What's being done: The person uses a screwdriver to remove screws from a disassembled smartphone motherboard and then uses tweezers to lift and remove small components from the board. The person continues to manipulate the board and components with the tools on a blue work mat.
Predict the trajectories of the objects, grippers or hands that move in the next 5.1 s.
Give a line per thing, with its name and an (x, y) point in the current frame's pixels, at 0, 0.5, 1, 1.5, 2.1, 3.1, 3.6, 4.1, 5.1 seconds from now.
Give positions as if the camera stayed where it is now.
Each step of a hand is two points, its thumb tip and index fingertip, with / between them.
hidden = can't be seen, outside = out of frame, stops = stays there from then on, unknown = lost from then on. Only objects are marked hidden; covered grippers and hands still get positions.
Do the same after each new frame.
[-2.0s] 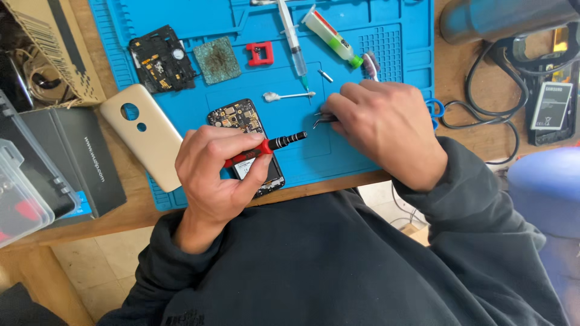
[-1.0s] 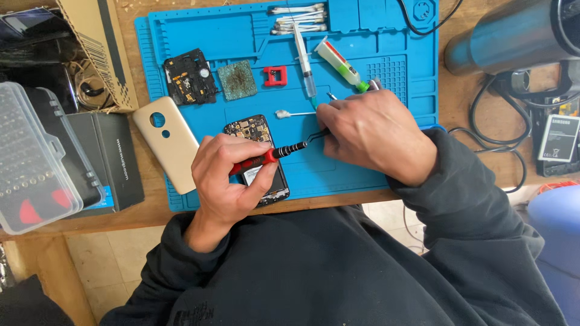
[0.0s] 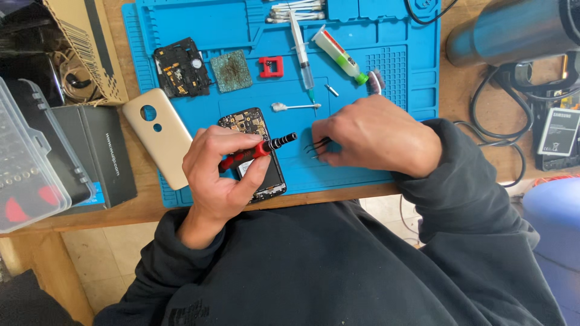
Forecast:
red and black screwdriver: (255, 151) (253, 154) (256, 156) (257, 157) (261, 158) (256, 162) (237, 158) (247, 157) (303, 138)
curved metal tweezers: (326, 141) (336, 132) (366, 116) (367, 112) (371, 130) (359, 121) (356, 119) (353, 117) (361, 115)
small screwdriver bit: (317, 156) (314, 151) (310, 145) (314, 139) (314, 145) (309, 148) (260, 119) (177, 173) (253, 124)
left hand: (266, 153)/(253, 143) (265, 155)/(254, 145) (269, 154)/(258, 145) (269, 155)/(259, 145) (272, 156)/(263, 147) (270, 162)/(260, 149) (238, 166)/(232, 150) (246, 166)/(242, 147) (262, 178)/(235, 112)
right hand: (324, 159)/(319, 141) (314, 152)/(313, 150) (320, 158)/(326, 144) (316, 150)/(335, 131) (320, 161)/(352, 120) (313, 160)/(329, 131) (423, 82)/(407, 50) (325, 141)/(335, 120) (294, 150)/(310, 133)

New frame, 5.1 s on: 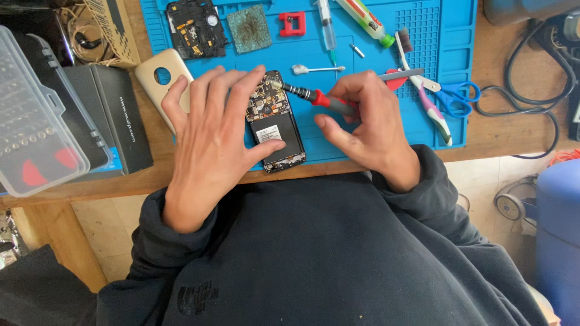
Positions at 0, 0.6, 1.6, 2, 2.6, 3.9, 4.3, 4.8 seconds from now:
red and black screwdriver: (328, 101) (335, 141) (325, 137) (326, 139) (327, 142) (345, 43) (399, 35) (399, 105)
small screwdriver bit: (276, 85) (291, 153) (275, 143) (277, 147) (281, 156) (301, 11) (320, 35) (302, 95)
opened smartphone with exposed motherboard: (274, 122) (274, 122) (274, 122) (274, 122) (271, 137) (248, 125) (251, 129) (248, 125)
left hand: (284, 145)/(258, 71) (279, 123)/(246, 58) (253, 84)/(255, 54) (252, 73)/(239, 55) (254, 66)/(246, 61) (175, 88)/(242, 36) (180, 85)/(254, 39) (179, 83)/(253, 42)
right hand: (318, 116)/(336, 96) (304, 162)/(338, 139) (299, 157)/(320, 134) (299, 159)/(324, 136) (299, 159)/(329, 138) (346, 51)/(349, 33) (399, 56)/(416, 16) (431, 137)/(438, 112)

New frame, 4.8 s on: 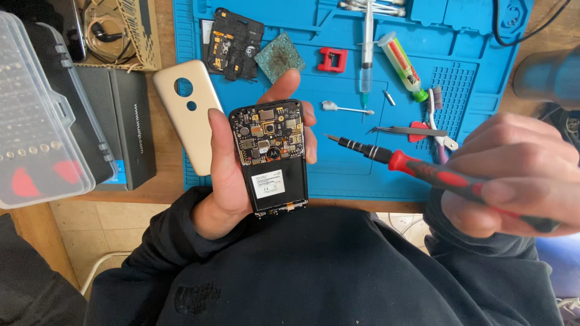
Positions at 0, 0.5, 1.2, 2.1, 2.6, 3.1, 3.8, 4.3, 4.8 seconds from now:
red and black screwdriver: (430, 174) (424, 187) (408, 168) (415, 169) (415, 174) (411, 181) (415, 171) (412, 164) (408, 159)
small screwdriver bit: (332, 138) (327, 142) (312, 128) (320, 144) (324, 150) (323, 155) (322, 150) (319, 145) (316, 138)
left hand: (213, 114)/(295, 78) (222, 118)/(308, 102) (236, 117)/(312, 106) (226, 115)/(311, 106) (221, 110)/(308, 103) (220, 109)/(306, 99) (229, 105)/(307, 95) stops
right hand: (463, 222)/(466, 188) (448, 227)/(473, 203) (428, 203)/(476, 193) (437, 197)/(489, 183) (435, 199)/(479, 193) (428, 206)/(482, 196) (430, 183)/(496, 176) (431, 181)/(482, 172) (431, 185)/(481, 176)

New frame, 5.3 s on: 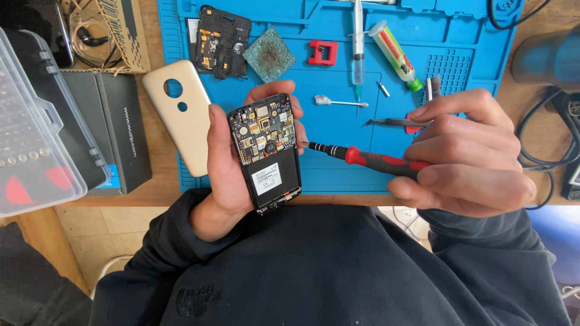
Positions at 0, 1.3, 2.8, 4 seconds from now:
red and black screwdriver: (385, 164) (368, 164) (386, 180) (387, 181)
small screwdriver bit: (304, 144) (306, 146) (314, 165) (314, 158)
opened smartphone with exposed motherboard: (266, 153) (277, 160) (287, 177) (285, 173)
left hand: (215, 109)/(289, 88) (235, 114)/(296, 92) (256, 135)/(305, 113) (251, 135)/(305, 112)
right hand: (389, 188)/(425, 174) (361, 181)/(378, 162) (375, 202)/(391, 176) (392, 185)/(406, 182)

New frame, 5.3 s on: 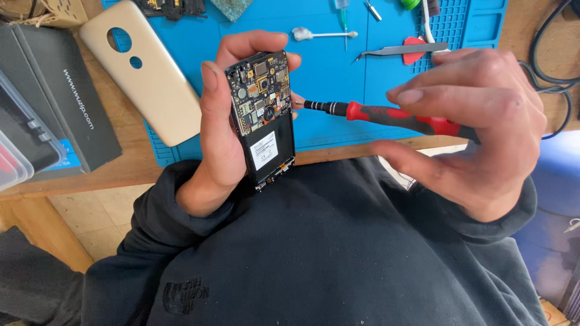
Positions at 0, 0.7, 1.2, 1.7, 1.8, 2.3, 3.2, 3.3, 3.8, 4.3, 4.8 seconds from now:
red and black screwdriver: (388, 116) (387, 114) (388, 113) (390, 112) (388, 112) (389, 112) (393, 112) (393, 112) (401, 110) (424, 101) (415, 97)
small screwdriver bit: (298, 103) (296, 103) (298, 103) (296, 104) (298, 103) (297, 102) (302, 105) (301, 103) (305, 103) (327, 105) (331, 97)
opened smartphone with exposed motherboard: (263, 120) (260, 119) (261, 120) (258, 120) (259, 120) (258, 119) (260, 121) (259, 121) (261, 121) (271, 110) (274, 108)
left hand: (208, 73)/(277, 43) (203, 72)/(274, 42) (204, 73)/(276, 46) (202, 71)/(273, 45) (202, 70)/(275, 43) (201, 71)/(273, 45) (203, 71)/(274, 47) (202, 70)/(274, 47) (202, 70)/(275, 46) (231, 75)/(271, 44) (289, 88)/(278, 38)
right hand: (371, 156)/(400, 107) (375, 141)/(418, 99) (392, 130)/(417, 98) (382, 146)/(423, 89) (391, 135)/(421, 96) (380, 129)/(426, 98) (403, 124)/(429, 98) (404, 124)/(430, 99) (422, 123)/(442, 98) (483, 98)/(469, 85) (484, 88)/(456, 82)

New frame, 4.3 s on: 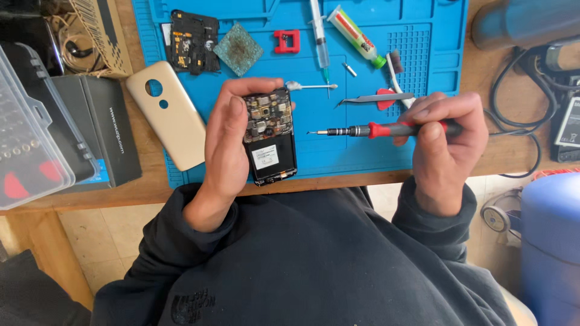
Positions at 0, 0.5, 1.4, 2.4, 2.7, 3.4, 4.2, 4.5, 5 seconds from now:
red and black screwdriver: (390, 130) (386, 129) (327, 151) (305, 144) (288, 139) (281, 135) (250, 127) (257, 126) (259, 135)
curved metal tweezers: (376, 99) (376, 99) (376, 99) (376, 99) (376, 99) (376, 98) (362, 82) (352, 99) (387, 97)
small screwdriver bit: (314, 133) (318, 128) (321, 115) (305, 114) (269, 109) (327, 109) (281, 92) (288, 93) (297, 103)
opened smartphone with exposed motherboard: (269, 137) (273, 137) (282, 138) (275, 136) stops
left hand: (236, 105)/(268, 87) (282, 119)/(275, 82) (301, 132)/(292, 101) (309, 154)/(303, 140) (296, 148)/(282, 138) (297, 137)/(275, 125) (257, 129)/(240, 117) (265, 129)/(246, 116) (272, 139)/(251, 126)
right hand: (430, 127)/(426, 119) (437, 121)/(418, 118) (330, 175)/(330, 138) (313, 162)/(315, 146) (323, 170)/(342, 173) (380, 96)/(385, 89) (344, 87)/(377, 71) (337, 105)/(374, 93) (369, 104)/(376, 86)

